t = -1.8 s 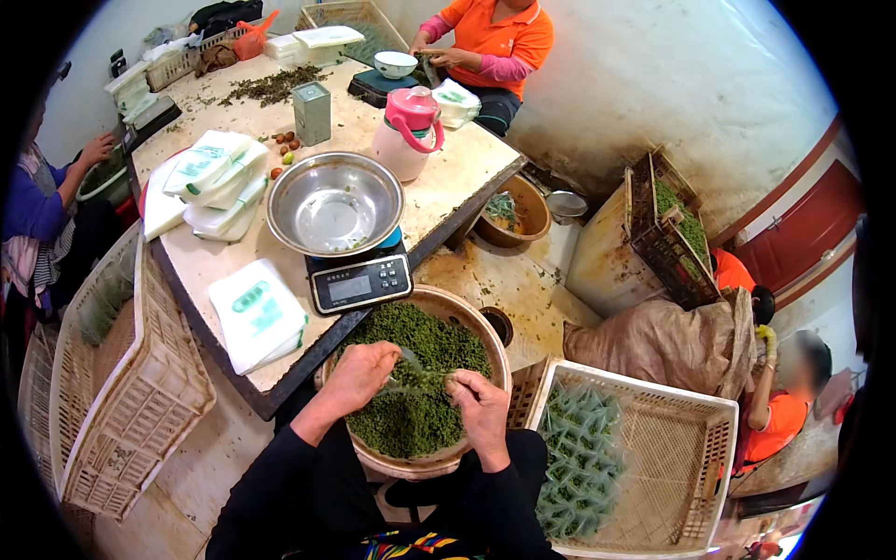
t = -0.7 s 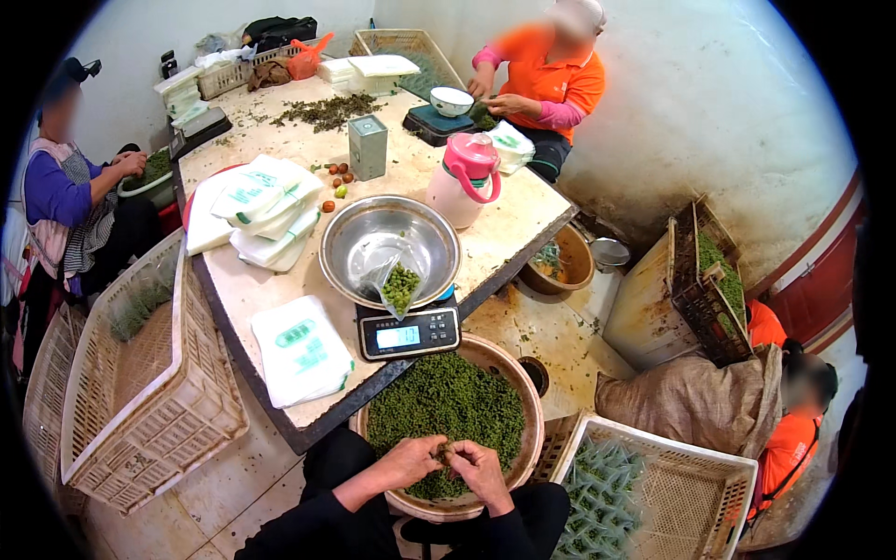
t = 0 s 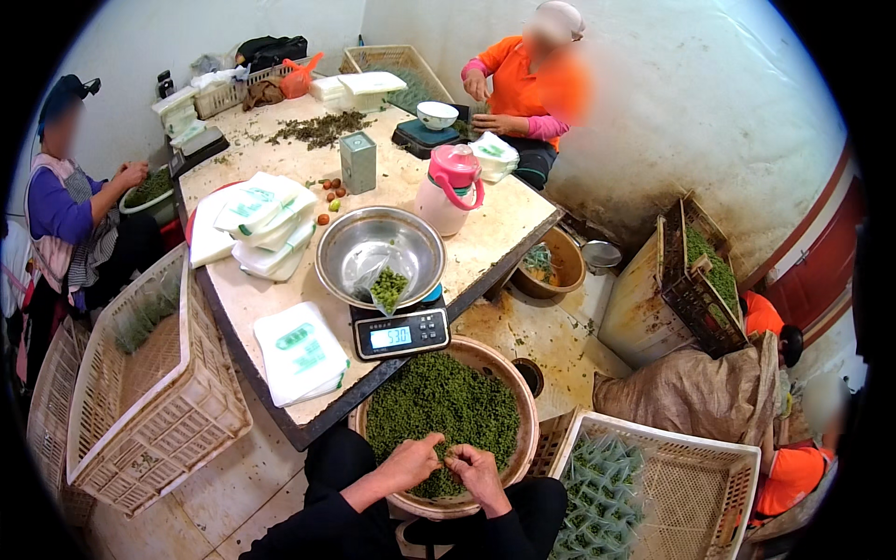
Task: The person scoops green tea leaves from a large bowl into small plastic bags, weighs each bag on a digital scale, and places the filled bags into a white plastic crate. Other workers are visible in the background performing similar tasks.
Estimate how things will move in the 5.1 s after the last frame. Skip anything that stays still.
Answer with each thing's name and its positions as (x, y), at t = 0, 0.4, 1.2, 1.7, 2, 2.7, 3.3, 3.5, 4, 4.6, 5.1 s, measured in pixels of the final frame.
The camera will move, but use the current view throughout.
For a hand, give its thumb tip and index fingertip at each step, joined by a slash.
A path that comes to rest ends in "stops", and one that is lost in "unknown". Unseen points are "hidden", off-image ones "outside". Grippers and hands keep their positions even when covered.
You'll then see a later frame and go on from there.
small clear plastic bag: (385, 287) (385, 287) (385, 291) (388, 317) (415, 347) (425, 388) (431, 425) (453, 432) (505, 442) (639, 480) hidden
left hand: (437, 464)/(442, 438) (419, 453)/(424, 432) (398, 418)/(402, 392) (395, 352)/(379, 294) (408, 380)/(402, 331) (419, 404)/(418, 376) (426, 414)/(434, 409) (465, 428)/(467, 424) (523, 447)/(528, 441) (570, 467)/(590, 437) (407, 436)/(407, 426)
right hand: (447, 457)/(445, 458) (458, 426)/(448, 393) (409, 278)/(403, 271) (427, 303)/(410, 249) (419, 408)/(392, 367) (442, 406)/(441, 382) (473, 461)/(473, 435) (484, 471)/(491, 461) (525, 481)/(530, 462) (650, 488)/(650, 487) (636, 489)/(647, 481)

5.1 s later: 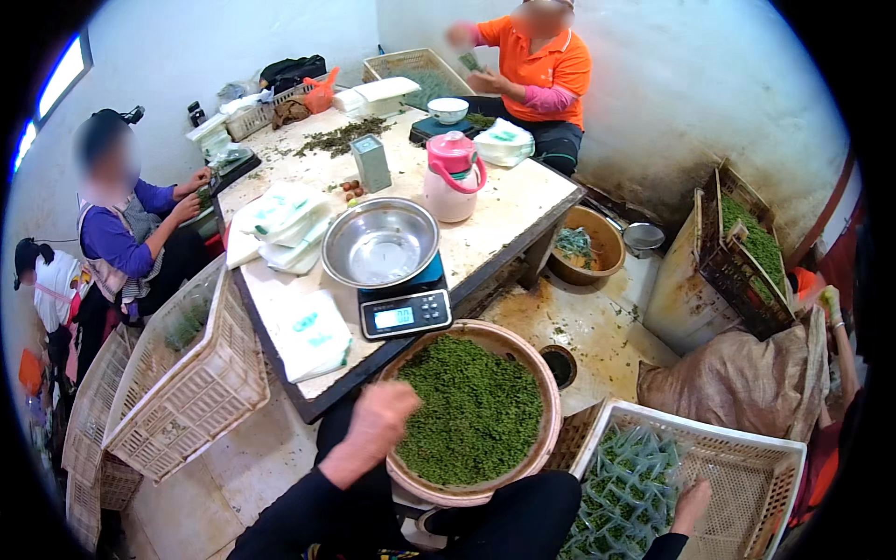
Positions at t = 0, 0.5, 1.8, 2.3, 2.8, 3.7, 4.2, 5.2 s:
small clear plastic bag: hidden hidden (402, 374) (433, 404) (469, 399) (456, 399) (453, 395) (455, 403)
left hand: (413, 413)/(413, 402) (332, 351)/(326, 362) (420, 428)/(420, 424) (426, 424)/(436, 405) (450, 394)/(452, 388) (459, 398)/(456, 404) (457, 396)/(454, 404) (458, 405)/(460, 391)
right hand: (673, 489)/(685, 481) (551, 441)/(556, 430) (445, 409)/(451, 398) (491, 418)/(517, 398) (478, 432)/(489, 417) (469, 412)/(484, 389) (460, 403)/(475, 386) (475, 403)/(480, 397)

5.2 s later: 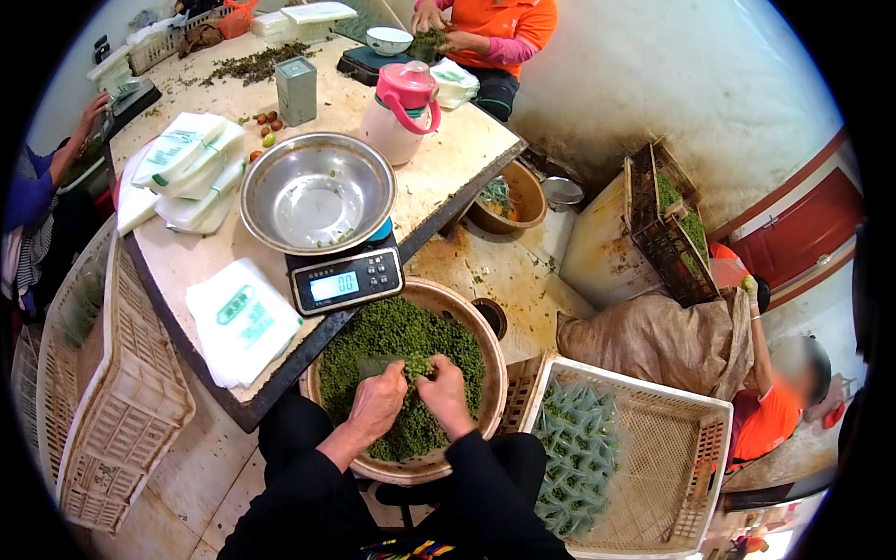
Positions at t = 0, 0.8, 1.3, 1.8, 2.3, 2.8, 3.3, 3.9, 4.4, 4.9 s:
small clear plastic bag: (386, 368) (403, 376) (396, 372) (404, 393) (400, 392) (422, 378) (300, 224) (315, 217) stops
left hand: (403, 378)/(402, 361) (388, 367)/(397, 358) (399, 387)/(407, 373) (399, 389)/(404, 369) (389, 389)/(383, 389) (399, 370)/(394, 368) (306, 190)/(310, 178) (391, 402)/(396, 372) (398, 410)/(406, 382) (281, 270)/(289, 237)
right hand: (418, 373)/(423, 365) (418, 405)/(438, 362) (415, 395)/(429, 376) (412, 395)/(414, 372) (400, 389)/(407, 377) (441, 386)/(434, 365) (409, 388)/(409, 387) (422, 393)/(417, 382) (421, 397)/(416, 383) (384, 274)/(376, 254)

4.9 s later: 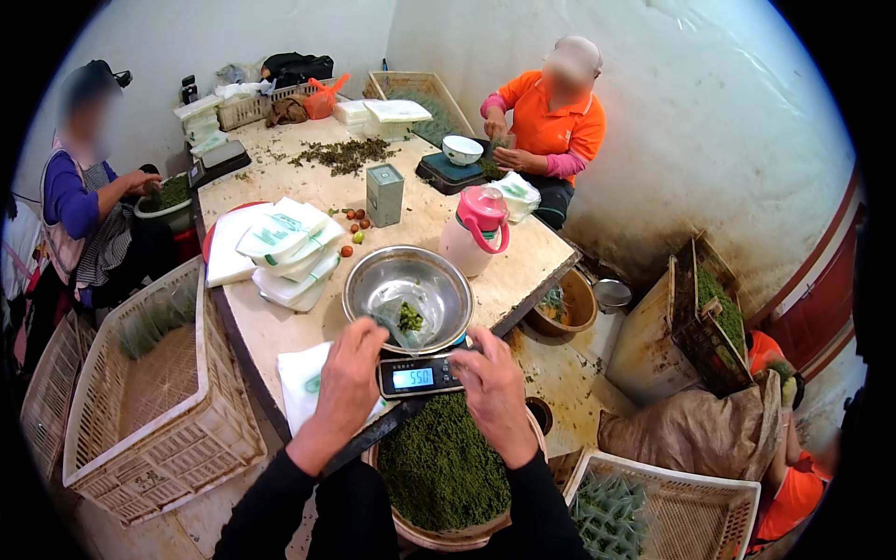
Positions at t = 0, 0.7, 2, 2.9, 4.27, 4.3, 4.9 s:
left hand: (374, 360)/(385, 336) (389, 328)/(389, 323) (416, 459)/(412, 458) (414, 464)/(415, 458) (426, 494)/(423, 486) (426, 495)/(423, 487) (440, 494)/(436, 484)
right hand: (457, 373)/(454, 358) (431, 322)/(430, 314) (451, 467)/(447, 462) (433, 457)/(428, 445) (423, 317)/(423, 303) (421, 321)/(421, 307) (445, 486)/(445, 473)

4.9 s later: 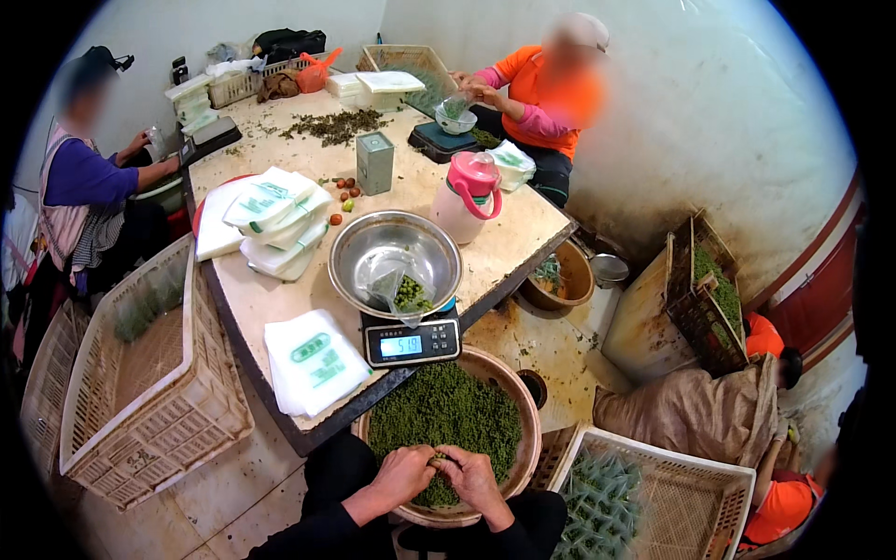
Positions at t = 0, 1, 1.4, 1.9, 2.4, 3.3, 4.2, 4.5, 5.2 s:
small clear plastic bag: (400, 291) (400, 291) (400, 291) (400, 291) (394, 294) (405, 341) (470, 453) (561, 456) (623, 469)
left hand: (433, 469)/(429, 459) (427, 469)/(424, 464) (421, 467)/(422, 459) (420, 467)/(421, 467) (423, 471)/(433, 456) (412, 370)/(398, 311) (439, 445)/(443, 431) (539, 456)/(546, 430) (496, 456)/(502, 440)
right hand: (438, 460)/(438, 447) (463, 433)/(460, 431) (443, 309)/(441, 298) (470, 452)/(468, 444) (443, 307)/(435, 295) (441, 341)/(425, 277) (469, 486)/(470, 465) (535, 473)/(533, 466) (619, 476)/(618, 484)

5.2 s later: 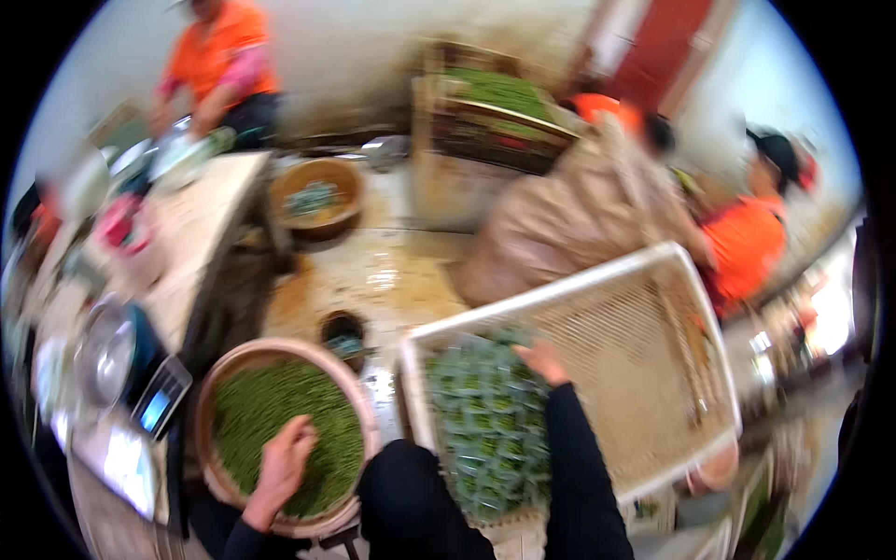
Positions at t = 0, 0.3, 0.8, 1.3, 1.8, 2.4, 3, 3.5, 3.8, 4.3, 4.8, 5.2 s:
small clear plastic bag: hidden hidden hidden (141, 449) (137, 453) (224, 491) (247, 440) (246, 441) (252, 442) (248, 439) (248, 448) (244, 440)
left hand: (315, 440)/(312, 420) (274, 485)/(278, 471) (154, 469)/(155, 469) (162, 471)/(157, 479) (150, 468)/(149, 477) (235, 517)/(223, 494) (240, 441)/(242, 435) (258, 441)/(258, 439) (270, 447)/(270, 440) (266, 442)/(268, 440) (273, 446)/(269, 438) (269, 447)/(264, 431)
right hand: (521, 351)/(531, 357) (546, 360)/(558, 352) (391, 402)/(391, 391) (237, 450)/(230, 432) (153, 458)/(144, 424) (276, 424)/(276, 398) (304, 427)/(297, 402) (272, 452)/(262, 419) (282, 452)/(271, 432) (281, 446)/(276, 417) (296, 436)/(296, 417) (278, 444)/(274, 424)

